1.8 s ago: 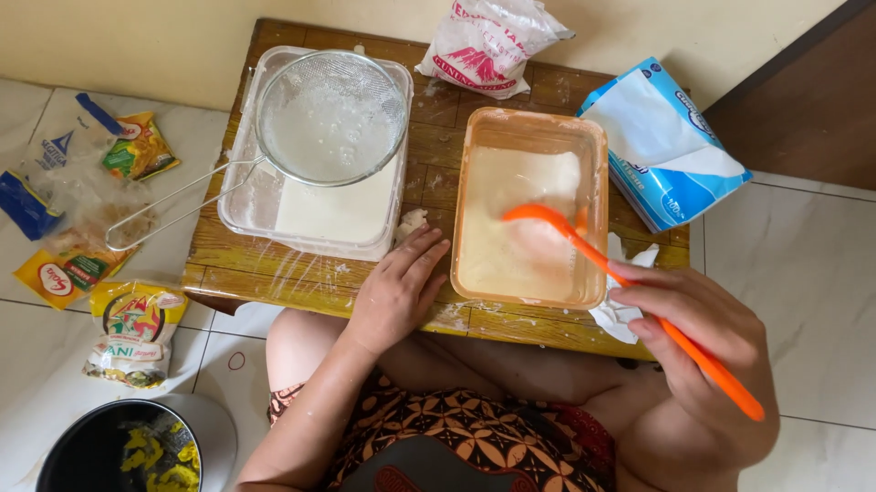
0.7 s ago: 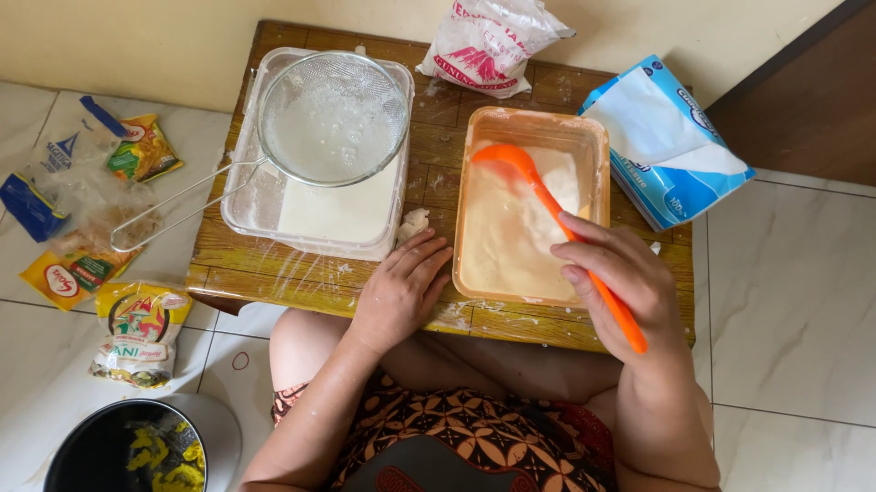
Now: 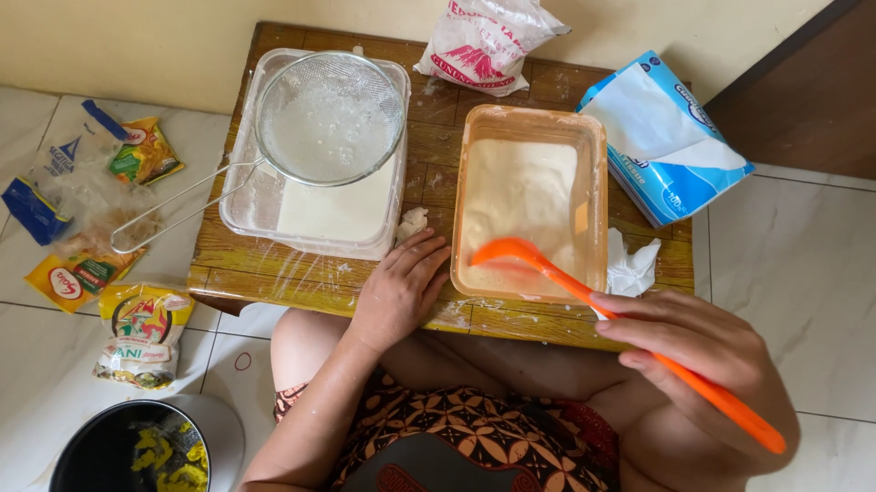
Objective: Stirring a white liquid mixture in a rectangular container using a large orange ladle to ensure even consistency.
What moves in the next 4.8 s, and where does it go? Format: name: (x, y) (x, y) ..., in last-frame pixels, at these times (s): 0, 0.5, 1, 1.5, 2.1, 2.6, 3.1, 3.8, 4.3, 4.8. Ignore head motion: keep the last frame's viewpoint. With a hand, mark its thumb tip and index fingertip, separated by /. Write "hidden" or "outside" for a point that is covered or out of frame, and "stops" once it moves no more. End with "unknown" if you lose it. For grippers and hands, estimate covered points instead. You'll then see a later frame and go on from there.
large orange plastic ladle: (605, 306) (608, 270) (596, 213) (616, 266) (600, 314) (565, 237) (595, 218) (603, 274) (594, 224) (614, 265)
right hand: (625, 356)/(600, 332) (634, 313)/(613, 299) (607, 254)/(596, 242) (629, 302)/(615, 288) (622, 359)/(599, 337) (584, 281)/(563, 265) (626, 235)/(611, 217) (643, 287)/(612, 274) (627, 247)/(613, 230) (642, 291)/(624, 271)

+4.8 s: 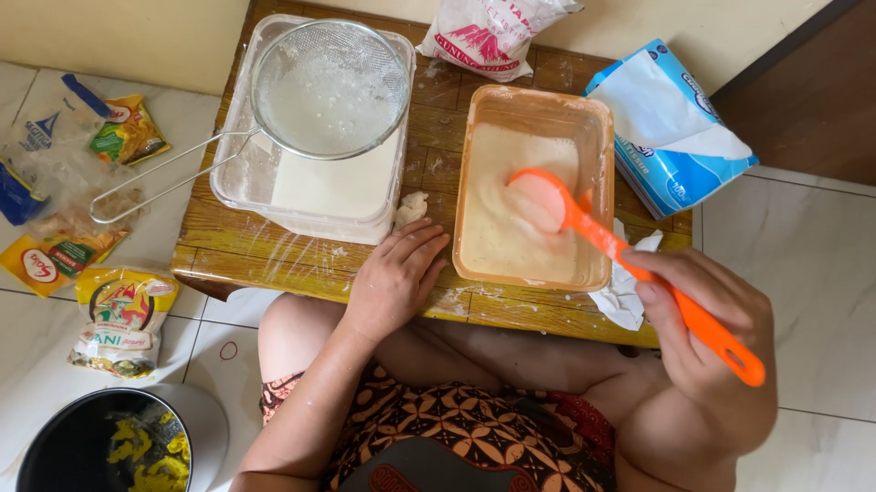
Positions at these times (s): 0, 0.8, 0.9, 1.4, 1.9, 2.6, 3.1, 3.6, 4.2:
large orange plastic ladle: (619, 251) (628, 241) (639, 232) (674, 199) (600, 196) (611, 299) (600, 227) (593, 219) (624, 301)
right hand: (647, 279)/(628, 259) (684, 213)/(638, 221) (708, 207)/(660, 215) (756, 263)/(720, 226) (610, 233)/(599, 220) (629, 342)/(611, 320) (610, 273)/(602, 255) (598, 267)/(585, 252) (635, 353)/(621, 326)

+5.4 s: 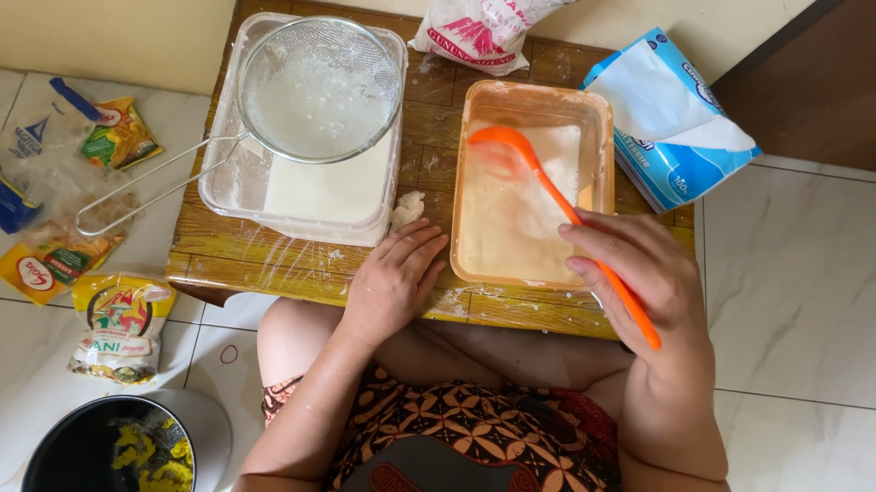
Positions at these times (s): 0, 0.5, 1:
large orange plastic ladle: (565, 208) (596, 291) (628, 271)
right hand: (582, 257)/(565, 232) (611, 346)/(595, 303) (653, 305)/(631, 289)

